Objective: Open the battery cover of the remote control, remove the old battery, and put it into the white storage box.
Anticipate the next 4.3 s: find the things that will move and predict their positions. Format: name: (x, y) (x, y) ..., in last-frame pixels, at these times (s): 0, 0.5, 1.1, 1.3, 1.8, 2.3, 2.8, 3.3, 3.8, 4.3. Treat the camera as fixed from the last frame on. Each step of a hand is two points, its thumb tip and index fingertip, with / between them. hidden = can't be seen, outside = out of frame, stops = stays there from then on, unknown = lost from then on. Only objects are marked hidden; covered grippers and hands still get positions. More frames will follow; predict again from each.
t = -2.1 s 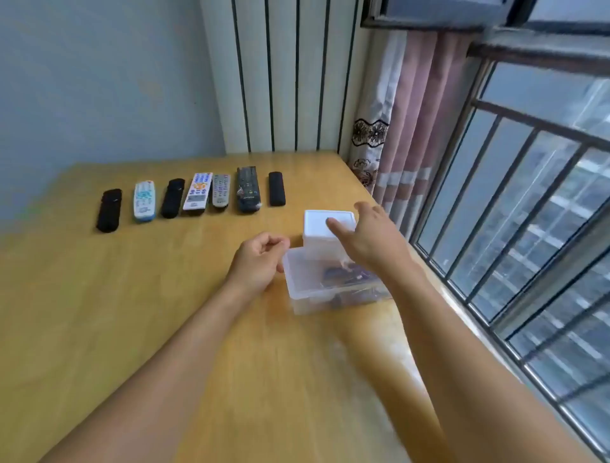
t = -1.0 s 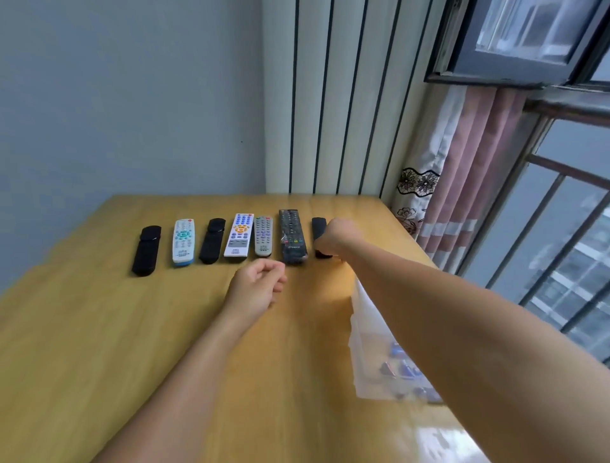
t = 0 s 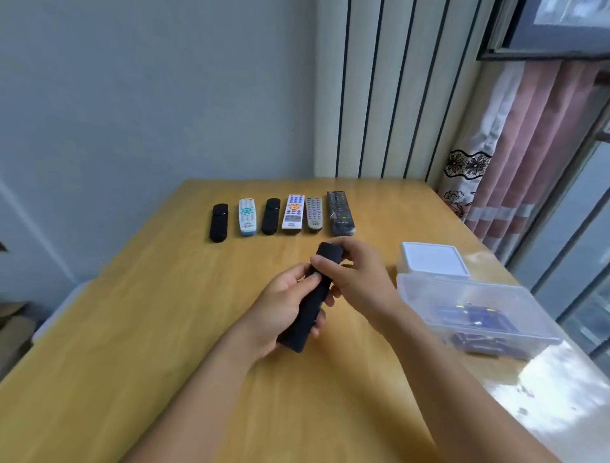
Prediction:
slim black remote control: (312, 297) (311, 301) (298, 310) (298, 311) (305, 306) (301, 321) (301, 321) (301, 321) (300, 315) (303, 313)
black battery cover: (329, 254) (327, 265) (331, 295) (332, 302) (332, 309) stops
white lidded storage box: (433, 263) (433, 263) (433, 263) (433, 263) (418, 256) (277, 282) (246, 273) (259, 280) (228, 283) (220, 285)
blue and silver battery: hidden hidden (310, 274) (309, 279) (317, 286) (316, 286) (314, 287) (312, 287) hidden hidden
blue and silver battery: hidden hidden (304, 272) (302, 278) (309, 284) (308, 285) (307, 285) (306, 286) hidden hidden
left hand: (320, 273)/(332, 278) (318, 281)/(321, 289) (302, 283)/(312, 288) (315, 296)/(305, 281) (316, 309)/(305, 277) (295, 292)/(267, 242) (245, 268)/(245, 258) (249, 321)/(253, 248) (239, 320)/(212, 253) (328, 326)/(304, 301)
right hand: (314, 256)/(321, 257) (319, 266)/(323, 251) (329, 275)/(330, 276) (332, 282)/(330, 286) (394, 263)/(434, 251) (268, 235)/(273, 268) (260, 254)/(266, 271) (305, 216)/(298, 221) (307, 291)/(315, 275) (309, 299)/(313, 277)

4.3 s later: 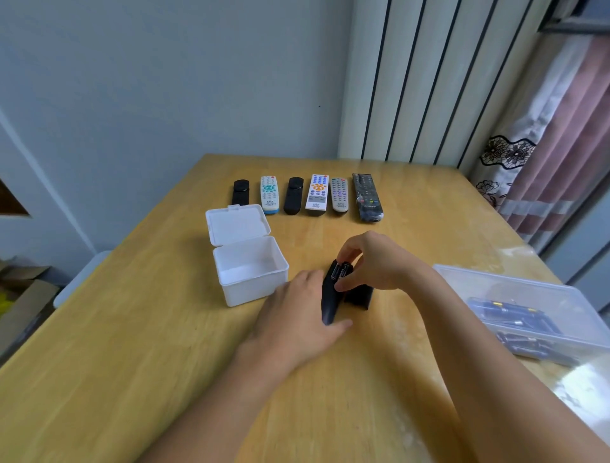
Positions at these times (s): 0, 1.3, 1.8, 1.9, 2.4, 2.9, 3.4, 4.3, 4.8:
slim black remote control: (330, 298) (304, 286) (302, 285) (302, 286) (303, 284) (305, 299) (309, 290) (310, 286) (306, 291)
blue and silver battery: hidden (320, 254) (313, 253) (314, 254) (313, 251) (260, 246) (253, 260) stops
blue and silver battery: hidden hidden (306, 251) (307, 251) (306, 250) (316, 254) (326, 258) (327, 261) (324, 266)
left hand: (356, 313)/(331, 285) (312, 267)/(321, 249) (307, 261)/(311, 250) (307, 261)/(311, 252) (309, 258)/(311, 247) (312, 263)/(319, 270) (320, 288)/(327, 276) (315, 289)/(335, 278) (312, 287)/(328, 280)
right hand: (334, 284)/(338, 262) (313, 268)/(315, 248) (317, 236)/(312, 238) (316, 235)/(313, 241) (314, 238)/(312, 231) (262, 229)/(264, 229) (328, 268)/(327, 240) (324, 271)/(324, 262) (326, 274)/(315, 260)

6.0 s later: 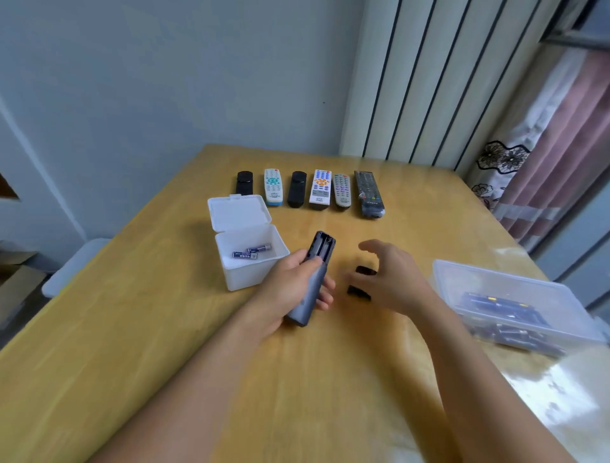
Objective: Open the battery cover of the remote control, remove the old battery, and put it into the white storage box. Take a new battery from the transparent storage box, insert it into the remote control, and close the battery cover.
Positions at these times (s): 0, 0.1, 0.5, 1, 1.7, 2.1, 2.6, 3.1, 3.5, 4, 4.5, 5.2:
slim black remote control: (312, 279) (311, 277) (313, 281) (313, 281) (392, 271) (421, 290) (416, 293) (417, 295) (418, 295) (420, 295) (419, 296) (397, 272)
black battery cover: (361, 283) (361, 281) (358, 273) (352, 266) (358, 272) stops
transparent storage box: (513, 308) (513, 308) (513, 308) (513, 308) (493, 308) (517, 308) (523, 317) (515, 326) stops
black and gold battery: hidden hidden hidden hidden hidden hidden hidden hidden hidden (483, 306) (498, 313) (442, 281)
left hand: (320, 259)/(328, 264) (320, 256)/(329, 262) (319, 259)/(329, 271) (320, 258)/(330, 269) (451, 299)/(421, 256) (476, 329)/(444, 278) (460, 340)/(440, 279) (459, 344)/(447, 268) (461, 346)/(447, 279) (467, 350)/(445, 285) (465, 347)/(444, 284) (453, 275)/(425, 267)
right hand: (343, 275)/(360, 241) (344, 300)/(359, 257) (350, 283)/(361, 252) (344, 275)/(359, 243) (477, 328)/(474, 264) (476, 302)/(474, 288) (563, 242)/(566, 247) (509, 311)/(506, 316) (507, 312)/(499, 314) (510, 312)/(515, 315) (533, 304)/(547, 316) (448, 292)/(451, 299)

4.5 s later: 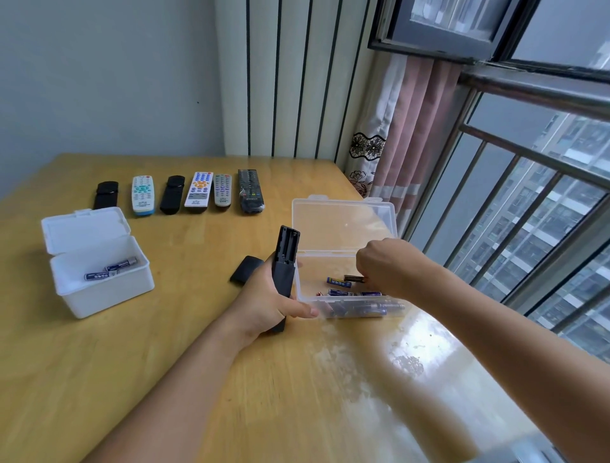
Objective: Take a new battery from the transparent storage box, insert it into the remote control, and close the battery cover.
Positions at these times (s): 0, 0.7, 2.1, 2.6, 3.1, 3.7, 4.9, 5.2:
slim black remote control: (282, 279) (249, 261) (229, 295) (229, 299) (213, 291) (191, 276) (211, 288) (192, 282)
black and gold battery: (355, 279) (295, 262) (242, 254) (237, 260) (218, 243) (182, 237) (214, 243) (194, 240)
black and gold battery: hidden (293, 266) (264, 305) (265, 306) (244, 289) (218, 268) (225, 244) (204, 242)
left hand: (320, 315)/(306, 263) (292, 254)/(278, 252) (252, 293)/(256, 297) (254, 295)/(255, 299) (243, 282)/(243, 289) (215, 254)/(223, 259) (222, 256)/(234, 264) (204, 250)/(217, 262)
right hand: (379, 266)/(384, 273) (301, 270)/(304, 276) (243, 252)/(244, 241) (237, 252)/(241, 244) (214, 253)/(216, 229) (232, 269)/(224, 262) (236, 259)/(221, 250) (232, 264)/(232, 242)

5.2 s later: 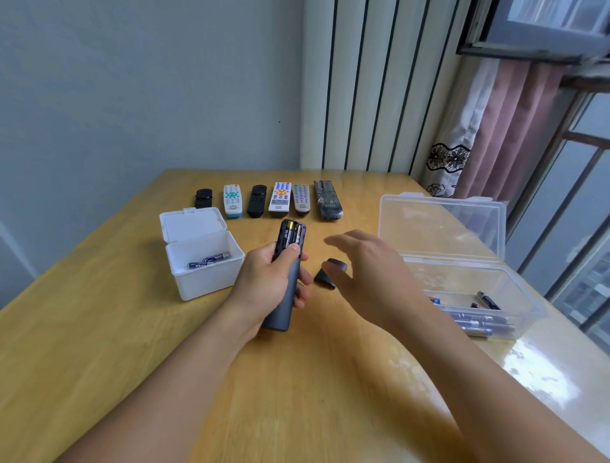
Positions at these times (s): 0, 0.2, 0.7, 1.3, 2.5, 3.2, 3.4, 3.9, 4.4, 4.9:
slim black remote control: (284, 275) (284, 278) (293, 288) (305, 291) (300, 285) (327, 165) (334, 172) (341, 197) (346, 203) (346, 203)
black battery cover: (330, 274) (318, 275) (314, 234) (324, 241) (321, 242) hidden hidden hidden hidden hidden
transparent storage box: (461, 298) (461, 298) (461, 298) (461, 298) (461, 298) (461, 298) (461, 298) (461, 298) (461, 298) (471, 281)
black and gold battery: (288, 234) (287, 237) (299, 245) hidden hidden hidden hidden hidden hidden hidden
left hand: (297, 243)/(307, 257) (297, 247)/(305, 261) (306, 256)/(314, 272) (320, 263)/(332, 276) (306, 248)/(328, 273) (266, 225)/(269, 205) (271, 240)/(280, 223) (282, 254)/(293, 242) (289, 258)/(299, 247) (292, 261)/(302, 248)
right hand: (324, 260)/(322, 239) (319, 279)/(326, 278) (301, 245)/(314, 194) (304, 256)/(320, 213) (316, 242)/(314, 233) (343, 160)/(348, 160) (340, 172)/(334, 169) (351, 202)/(346, 201) (336, 177)/(329, 183) (396, 280)/(384, 253)

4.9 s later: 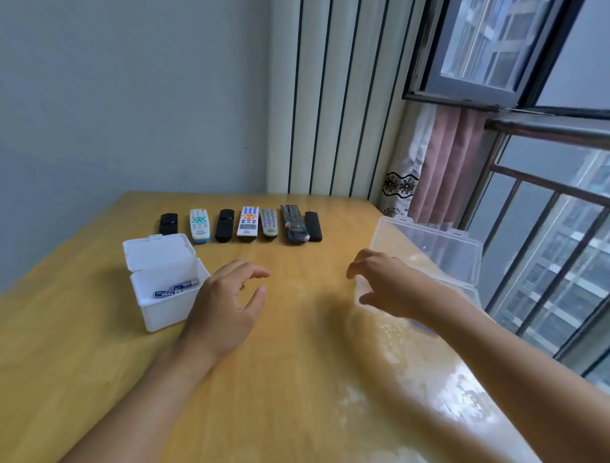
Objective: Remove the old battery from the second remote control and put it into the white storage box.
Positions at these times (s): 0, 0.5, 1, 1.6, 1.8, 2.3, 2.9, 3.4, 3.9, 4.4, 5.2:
large black plastic-wrapped remote control: (295, 223) (288, 217) (297, 206) (264, 281) (270, 345) (271, 338) (264, 335) (254, 332) (268, 337) (270, 342) (269, 344)
small black battery cover: hidden hidden hidden (309, 274) (308, 293) (295, 287) (282, 282) (309, 311) (309, 324) stops
left hand: (263, 285)/(272, 272) (261, 284)/(271, 272) (264, 285)/(274, 273) (190, 238)/(270, 260) (285, 297)/(313, 297) (281, 294)/(304, 285) (291, 287)/(297, 282) (269, 287)/(280, 284) (276, 281)/(301, 286) (289, 290)/(299, 286) (291, 293)/(293, 291)
right hand: (359, 299)/(347, 275) (287, 231)/(294, 223) (312, 204)/(308, 211) (336, 247)/(318, 267) (319, 252)/(308, 265) (288, 312)/(287, 279) (290, 305)/(279, 293) (292, 311)/(291, 303) (291, 291)/(295, 274) (299, 273)/(301, 282) (295, 274)/(294, 277)

